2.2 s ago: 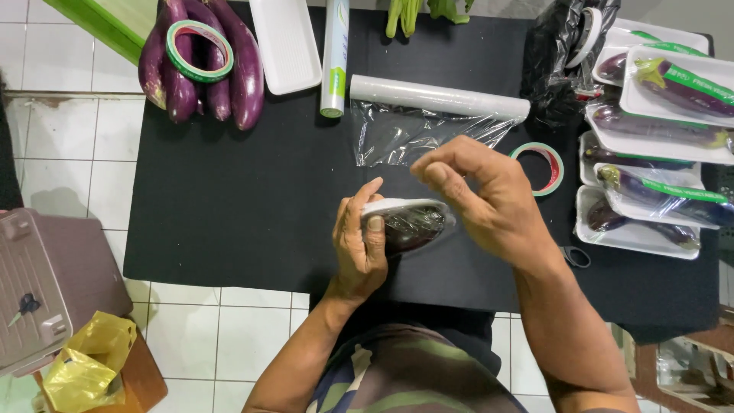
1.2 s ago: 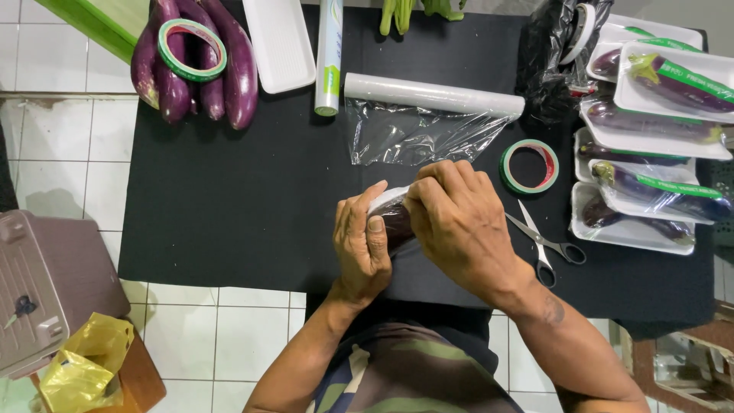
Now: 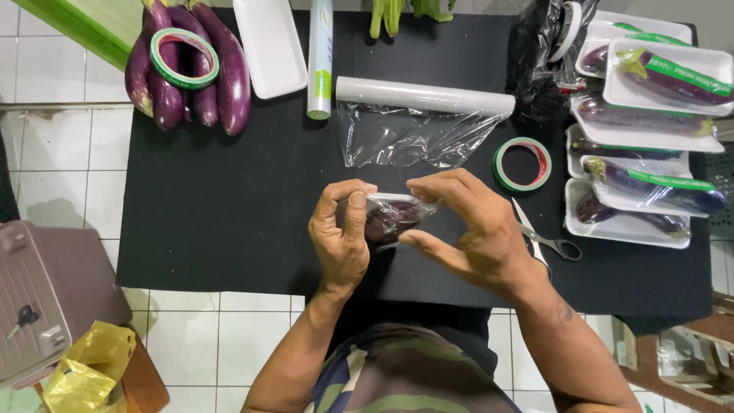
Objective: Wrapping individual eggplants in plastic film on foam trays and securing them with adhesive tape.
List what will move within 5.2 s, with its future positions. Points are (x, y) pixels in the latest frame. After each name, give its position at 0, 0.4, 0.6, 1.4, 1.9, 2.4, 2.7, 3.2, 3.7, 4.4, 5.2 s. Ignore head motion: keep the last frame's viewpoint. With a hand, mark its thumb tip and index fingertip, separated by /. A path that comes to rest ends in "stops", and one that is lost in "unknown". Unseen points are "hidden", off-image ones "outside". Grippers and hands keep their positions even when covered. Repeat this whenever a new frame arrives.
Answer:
film-wrapped eggplant on white foam tray: (391, 217) (395, 223) (391, 220) (396, 223) (401, 225) (410, 216) (415, 214) (409, 219) (393, 224) (402, 209) (405, 205)
left hand: (357, 192)/(369, 194) (363, 195)/(375, 199) (363, 196)/(377, 197) (402, 214)/(404, 201) (401, 224)/(396, 221) (398, 210)/(390, 210) (408, 205)/(395, 215) (384, 198)/(387, 207) (409, 187)/(396, 194) (429, 217)/(379, 170) (407, 216)/(381, 178)
right hand: (404, 231)/(410, 186) (415, 180)/(407, 164) (402, 235)/(404, 207) (408, 215)/(409, 216) (427, 234)/(418, 229) (436, 225)/(446, 221) (439, 214)/(452, 221) (439, 218)/(451, 222) (398, 197)/(419, 183) (407, 185)/(410, 188) (407, 154)/(422, 173)

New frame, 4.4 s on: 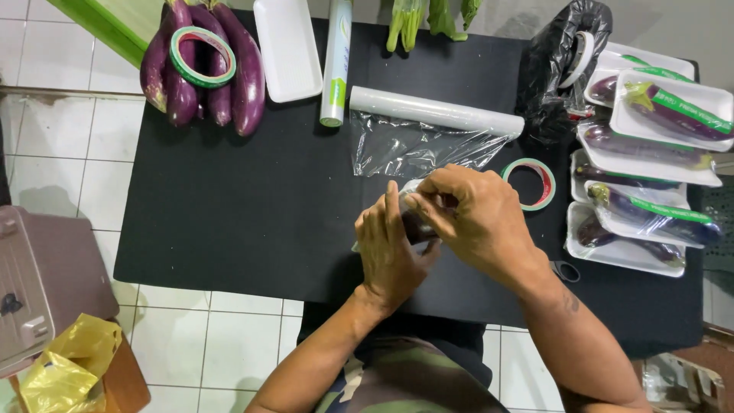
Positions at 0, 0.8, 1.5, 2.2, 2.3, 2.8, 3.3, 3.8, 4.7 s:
film-wrapped eggplant on white foam tray: (411, 223) (415, 219) (410, 229) (399, 233) (398, 231) (396, 232) (402, 235) (410, 223) (421, 226)
left hand: (435, 232)/(392, 183) (413, 229)/(393, 191) (406, 247)/(373, 192) (399, 258)/(353, 202) (399, 255)/(354, 203) (412, 266)/(360, 198) (397, 215)/(396, 206) (401, 189)/(398, 197) (413, 193)/(411, 199)
right hand: (419, 199)/(421, 203) (422, 169)/(435, 189) (442, 234)/(441, 223) (458, 222)/(451, 220) (474, 195)/(467, 195) (419, 236)/(423, 213) (420, 211)/(421, 217) (436, 192)/(429, 188) (446, 223)/(446, 222)

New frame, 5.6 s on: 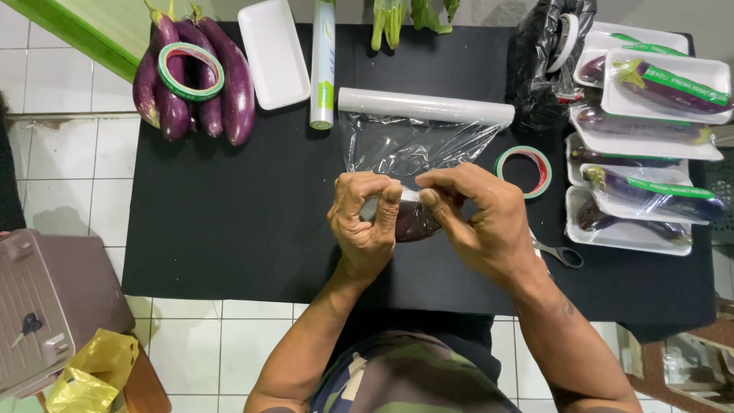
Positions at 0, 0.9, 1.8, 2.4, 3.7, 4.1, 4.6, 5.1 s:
film-wrapped eggplant on white foam tray: (408, 216) (408, 219) (408, 211) (414, 202) (407, 239) stops
tape dispenser covered in black plastic: (552, 61) (552, 61) (552, 61) (552, 61) (552, 61) (556, 41) (564, 37) (546, 77)
left hand: (397, 186)/(395, 190) (392, 189)/(390, 198) (392, 187)/(400, 180) (409, 203)/(409, 188) (428, 184)/(409, 191) (546, 119)/(551, 63) (558, 100)/(579, 78) (533, 101)/(578, 75)
right hand: (425, 191)/(418, 187) (424, 191)/(420, 202) (406, 191)/(411, 199) (443, 201)/(423, 187) (584, 115)/(582, 104) (564, 82)/(560, 89) (560, 108)/(549, 117) (561, 122)/(542, 123)

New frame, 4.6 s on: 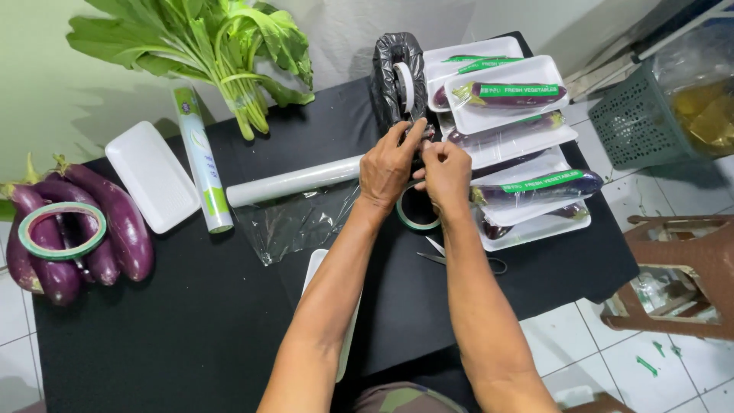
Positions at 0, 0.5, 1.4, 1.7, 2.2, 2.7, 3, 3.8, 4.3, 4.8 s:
film-wrapped eggplant on white foam tray: (333, 312) (333, 312) (333, 312) (325, 313) (335, 312) (315, 340) (314, 362) (321, 350) (323, 358) (325, 355)
tape dispenser covered in black plastic: (400, 87) (405, 119) stops
small piece of clear tape: hidden hidden (354, 229) (353, 240) (354, 269) (320, 305) (320, 362) (320, 364) hidden hidden
left hand: (419, 140)/(425, 119) (395, 151)/(419, 122) (346, 254)/(304, 222) (362, 299)/(326, 249) (365, 322)/(321, 286) (347, 347)/(315, 337) (339, 367)/(313, 358) (348, 353)/(295, 350) (343, 364)/(296, 358) (339, 370)/(290, 355)
right hand: (425, 145)/(421, 153) (427, 161)/(412, 166) (363, 227)/(361, 225) (361, 247)/(363, 244) (355, 290)/(358, 273) (330, 341)/(326, 312) (325, 356)/(335, 359) (320, 369)/(333, 362) (315, 374)/(334, 369) (322, 365)/(331, 351)

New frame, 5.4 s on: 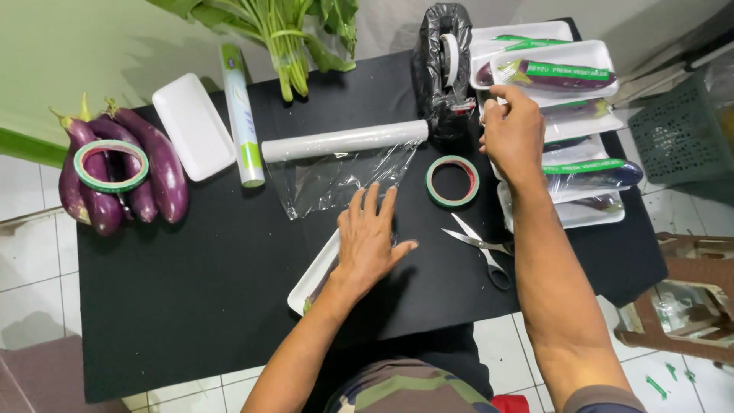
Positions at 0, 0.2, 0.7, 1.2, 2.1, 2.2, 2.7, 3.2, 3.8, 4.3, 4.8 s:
film-wrapped eggplant on white foam tray: (328, 271) (328, 271) (328, 271) (328, 271) (328, 271) (328, 271) (328, 271) (345, 265) (345, 271) stops
tape dispenser covered in black plastic: (445, 71) (445, 71) (441, 52) (441, 53) (440, 53) (439, 53) (450, 53) (441, 94) stops
small piece of clear tape: hidden hidden hidden hidden hidden hidden hidden (413, 208) (395, 259) (388, 280) (376, 259)
left hand: (410, 248)/(393, 189) (444, 147)/(429, 97) (464, 115)/(457, 78) (463, 109)/(472, 91) (454, 107)/(471, 93) (454, 111)/(471, 95) (461, 116)/(476, 94) (391, 266)/(362, 204) (393, 253)/(393, 252) (392, 284)/(392, 284) (356, 260)/(358, 260)
right hand: (492, 102)/(487, 93) (473, 87)/(467, 96) (465, 94)/(466, 99) (472, 104)/(466, 123) (465, 114)/(461, 119) (466, 112)/(462, 115) (454, 130)/(448, 133) (415, 219)/(409, 216) (399, 265)/(394, 265) (388, 287)/(386, 280) (396, 274)/(384, 252)

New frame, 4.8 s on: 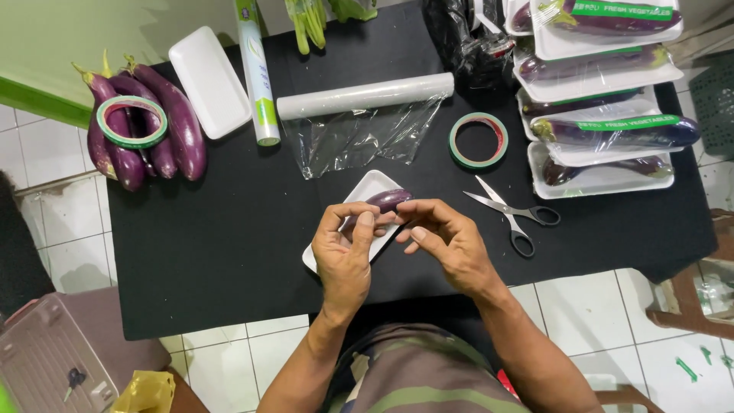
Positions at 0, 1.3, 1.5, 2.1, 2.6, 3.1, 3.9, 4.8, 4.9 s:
film-wrapped eggplant on white foam tray: (358, 225) (383, 229) (382, 253) (371, 266) (352, 247) (355, 235) (353, 222) (341, 215) (341, 215)
green printed tape roll: (478, 141) (478, 141) (478, 141) (478, 141) (478, 141) (478, 141) (479, 141) (403, 224) (396, 227)
small piece of clear tape: (390, 215) (430, 197) (410, 223) (365, 233) hidden hidden hidden hidden hidden
left hand: (368, 213)/(371, 214) (398, 250)/(365, 193) (414, 270)/(364, 221) (400, 272)/(364, 243) (394, 264)/(337, 220) (309, 212)/(302, 206) (387, 205)/(348, 166) (407, 259)/(404, 251) (400, 261)/(400, 249)
right hand: (411, 231)/(400, 208) (434, 188)/(433, 197) (418, 215)/(423, 223) (363, 247)/(379, 239) (389, 251)/(343, 224) (395, 192)/(372, 218) (471, 175)/(482, 154) (422, 226)/(415, 221) (417, 225)/(409, 220)

